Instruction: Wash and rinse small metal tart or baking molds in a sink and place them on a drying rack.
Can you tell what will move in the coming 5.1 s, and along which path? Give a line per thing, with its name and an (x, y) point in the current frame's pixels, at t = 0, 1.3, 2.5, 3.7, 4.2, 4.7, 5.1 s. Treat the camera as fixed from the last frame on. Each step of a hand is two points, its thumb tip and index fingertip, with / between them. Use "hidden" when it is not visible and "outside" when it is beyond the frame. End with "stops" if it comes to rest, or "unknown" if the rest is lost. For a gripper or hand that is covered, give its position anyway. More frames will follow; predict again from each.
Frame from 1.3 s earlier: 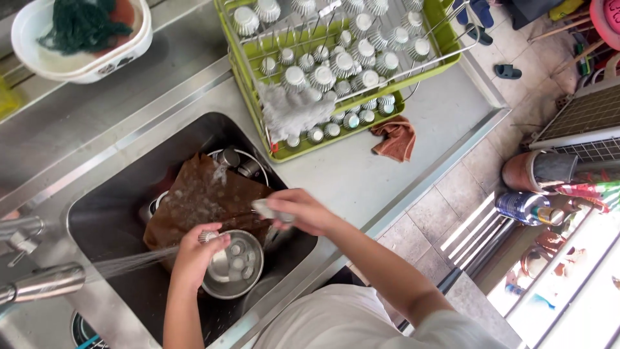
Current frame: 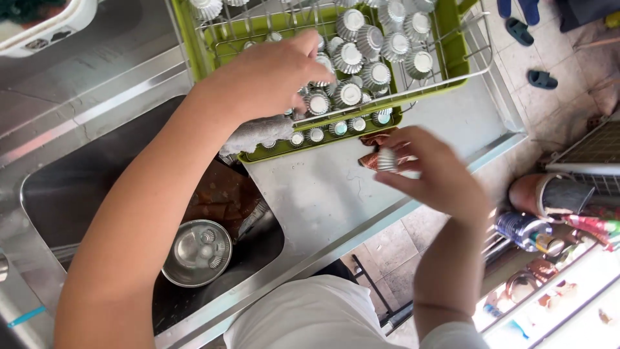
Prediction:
small fluted metal tart mold: (387, 159) (138, 236) (96, 239) (93, 243) (115, 240) (112, 228) (85, 246)
small fluted metal tart mold: hidden hidden (108, 253) (72, 267) (62, 281) (60, 270) (80, 262)
left hand: (305, 107)/(331, 79) (135, 233)/(141, 235) (96, 235)/(103, 231) (59, 261)/(65, 261) (74, 271)/(64, 262) (64, 255)/(67, 256) (67, 244)/(76, 242)
right hand: (378, 171)/(387, 137) (128, 248)/(120, 234) (91, 239)/(95, 231) (88, 247)/(82, 243) (106, 242)/(99, 236) (104, 234)/(101, 229) (71, 236)/(74, 239)

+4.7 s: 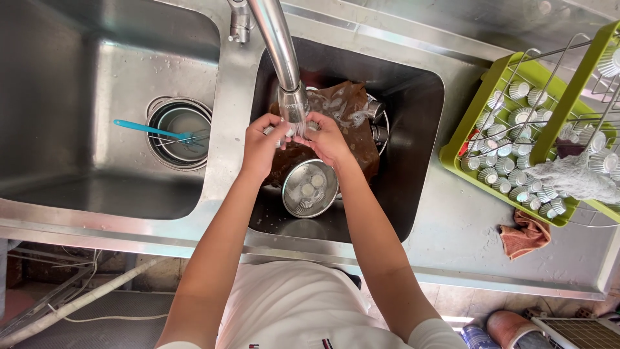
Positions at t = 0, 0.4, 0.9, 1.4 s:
small fluted metal tart mold: (310, 128) (313, 132) (328, 127) (400, 197)
small fluted metal tart mold: (273, 134) (279, 137) (301, 127) (354, 165)
left hand: (288, 126)/(286, 128) (285, 116)/(289, 119) (317, 131)/(315, 129) (361, 178)/(360, 170)
right hand: (302, 128)/(299, 121) (314, 117)/(307, 119) (329, 133)/(332, 126) (392, 208)/(402, 199)

